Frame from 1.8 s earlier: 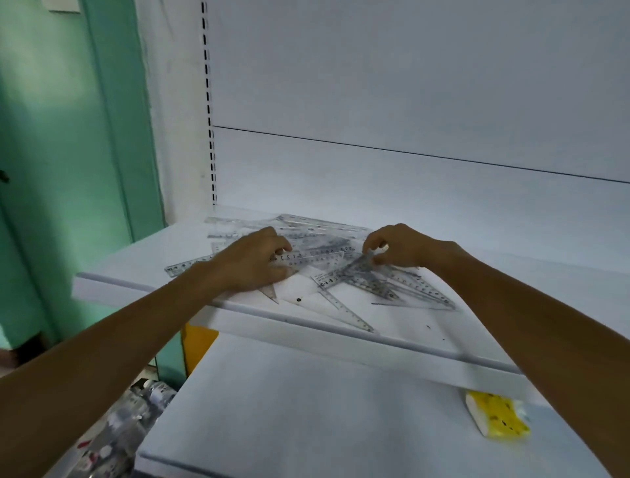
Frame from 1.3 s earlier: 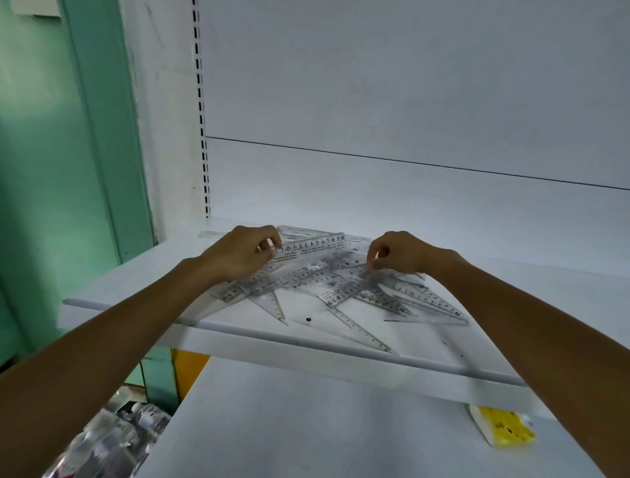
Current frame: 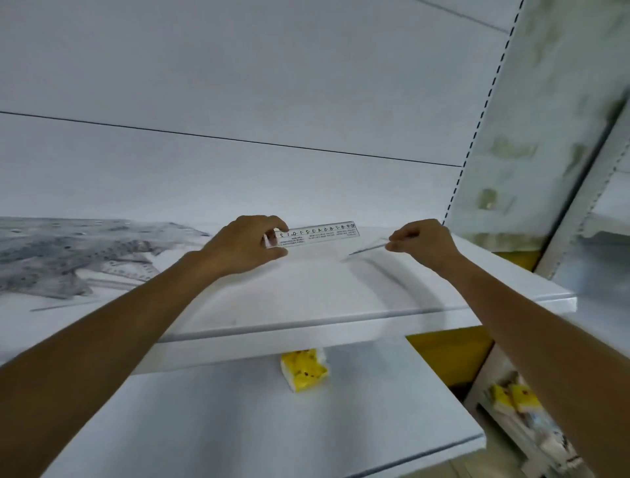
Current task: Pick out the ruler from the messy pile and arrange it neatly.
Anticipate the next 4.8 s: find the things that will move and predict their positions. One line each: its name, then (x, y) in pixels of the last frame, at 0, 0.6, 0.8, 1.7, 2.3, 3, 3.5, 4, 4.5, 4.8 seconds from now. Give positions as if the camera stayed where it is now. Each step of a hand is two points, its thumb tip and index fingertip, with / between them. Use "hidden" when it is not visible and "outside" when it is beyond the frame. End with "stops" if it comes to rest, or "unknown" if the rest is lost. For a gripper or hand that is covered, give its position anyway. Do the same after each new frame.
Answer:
clear straight ruler: (313, 234) (400, 220) (407, 225) (421, 248) (422, 255) (416, 254) (363, 256) stops
small clear set square: (374, 246) (453, 248) (477, 241) (472, 254) (483, 256) stops
left hand: (286, 251)/(288, 232) (370, 233)/(369, 220) (378, 237)/(377, 227) (393, 260)/(387, 245) (390, 263)/(386, 253) (382, 256)/(381, 252) (373, 254)/(366, 243) (212, 241)/(214, 226) outside outside
right hand: (385, 247)/(389, 241) (461, 250)/(465, 243) (488, 243)/(489, 234) (481, 257)/(473, 251) (481, 293)/(466, 287) (482, 290)/(466, 285) (473, 287)/(462, 283) (296, 199)/(286, 179) (98, 220)/(88, 194) (110, 218)/(103, 198)

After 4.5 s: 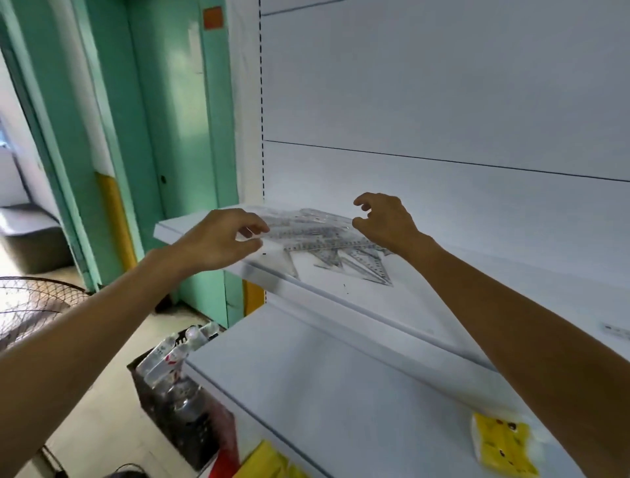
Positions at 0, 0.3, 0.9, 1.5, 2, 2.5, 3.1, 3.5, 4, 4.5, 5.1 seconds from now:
clear ruler with bold numbers: (320, 245) (320, 245) (320, 245) (308, 222) (283, 214) (323, 221) (497, 271) (596, 323) (581, 340) (564, 323) outside
clear wavy-edged ruler: hidden hidden hidden (337, 212) (341, 205) (403, 218) (629, 274) outside outside outside outside
left hand: (259, 243)/(268, 231) (280, 244)/(285, 235) (308, 246)/(309, 232) (293, 225)/(298, 216) (266, 223)/(270, 211) (304, 228)/(308, 214) (465, 273)/(465, 258) (564, 321)/(567, 307) (552, 335)/(559, 321) (547, 324)/(546, 311) outside
right hand: (354, 218)/(354, 200) (361, 219)/(361, 204) (341, 225)/(350, 223) (342, 222)/(346, 215) (343, 215)/(348, 202) (408, 236)/(421, 220) outside outside outside outside outside

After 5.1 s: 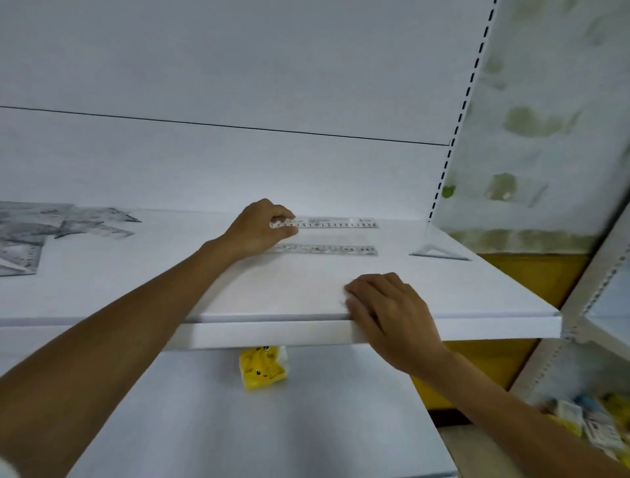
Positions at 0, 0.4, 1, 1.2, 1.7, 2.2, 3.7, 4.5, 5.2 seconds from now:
clear ruler with bold numbers: (324, 224) (327, 234) (326, 245) stops
small clear set square: hidden hidden hidden hidden hidden hidden outside outside (332, 223)
small clear set square: hidden hidden hidden hidden hidden hidden outside (129, 210) (400, 234)
left hand: (295, 229)/(293, 218) (298, 237)/(296, 230) (301, 248)/(295, 240) (300, 245)/(295, 235) (168, 236)/(169, 228) outside outside (16, 211)/(18, 176) (322, 229)/(321, 206)
right hand: (354, 298)/(352, 295) (357, 295)/(354, 294) (358, 295)/(354, 295) (357, 296)/(354, 297) (253, 207)/(247, 208) outside outside (121, 224)/(134, 189) (397, 240)/(409, 217)

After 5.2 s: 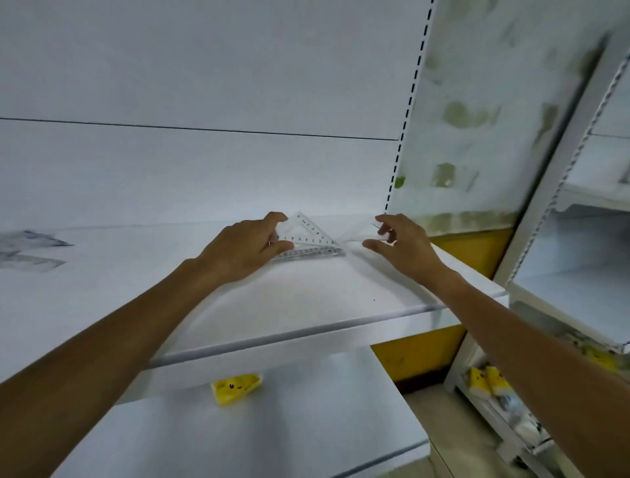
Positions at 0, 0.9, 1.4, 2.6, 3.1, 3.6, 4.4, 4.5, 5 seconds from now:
small clear set square: (303, 234) (374, 229) (373, 234) (406, 245) (393, 249) stops
small clear set square: (365, 234) (389, 241) (394, 246) (406, 249) hidden hidden hidden hidden hidden
left hand: (290, 238)/(287, 213) (362, 236)/(346, 229) (362, 240)/(344, 235) (401, 245)/(382, 239) (362, 247)/(358, 239) outside outside outside outside
right hand: (364, 241)/(373, 217) (398, 247)/(398, 233) (402, 249)/(399, 238) (450, 285)/(434, 281) (415, 268)/(404, 238) (6, 259)/outside outside outside outside

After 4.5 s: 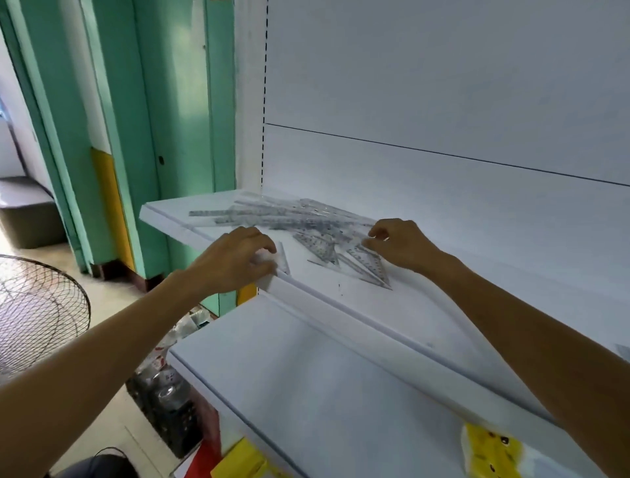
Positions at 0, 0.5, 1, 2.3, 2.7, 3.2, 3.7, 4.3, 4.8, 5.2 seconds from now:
long clear set square: (278, 259) (292, 254) (286, 270) (563, 314) outside outside outside (552, 294) (507, 287) (527, 311)
small clear set square: hidden (337, 232) (330, 215) outside outside outside outside outside stops
left hand: (275, 262)/(274, 251) (294, 253)/(291, 243) (279, 279)/(289, 255) (563, 319)/(552, 292) outside outside outside (560, 304)/(534, 271) (510, 294)/(493, 271) (529, 315)/(512, 293)
right hand: (361, 240)/(368, 236) (330, 238)/(349, 236) (347, 225)/(347, 227) outside outside outside outside outside (546, 351)/(550, 351) (541, 360)/(551, 360)

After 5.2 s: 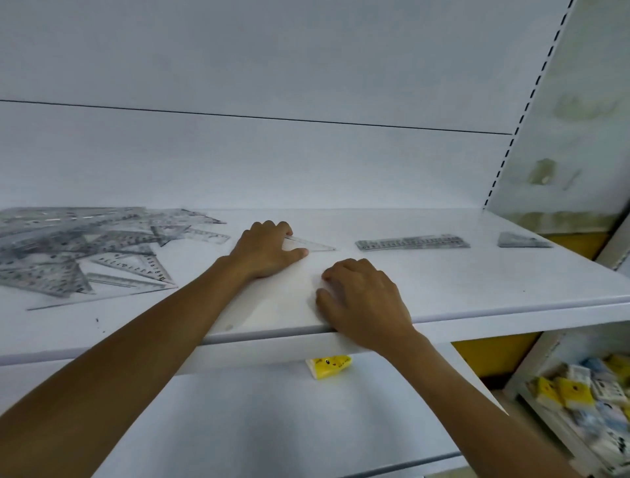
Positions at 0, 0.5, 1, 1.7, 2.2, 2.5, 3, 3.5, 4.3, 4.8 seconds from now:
frosted straight ruler: hidden hidden hidden outside outside outside outside (148, 215) (390, 260) (396, 263)
clear ruler with wavy pattern: hidden hidden hidden hidden outside outside (54, 196) (250, 174) (406, 224) (399, 238)
left hand: (306, 248)/(291, 234) (306, 249)/(293, 239) (261, 234)/(253, 219) outside outside outside outside (120, 242)/(110, 215) (365, 270)/(365, 251) (373, 273)/(371, 256)
right hand: (319, 285)/(326, 279) (318, 284)/(326, 277) (319, 281)/(321, 268) (129, 221)/(135, 210) (44, 240)/(45, 243) (43, 213)/(32, 209) (74, 207)/(86, 187) (269, 192)/(281, 174) (428, 227)/(422, 213) (420, 243)/(412, 232)

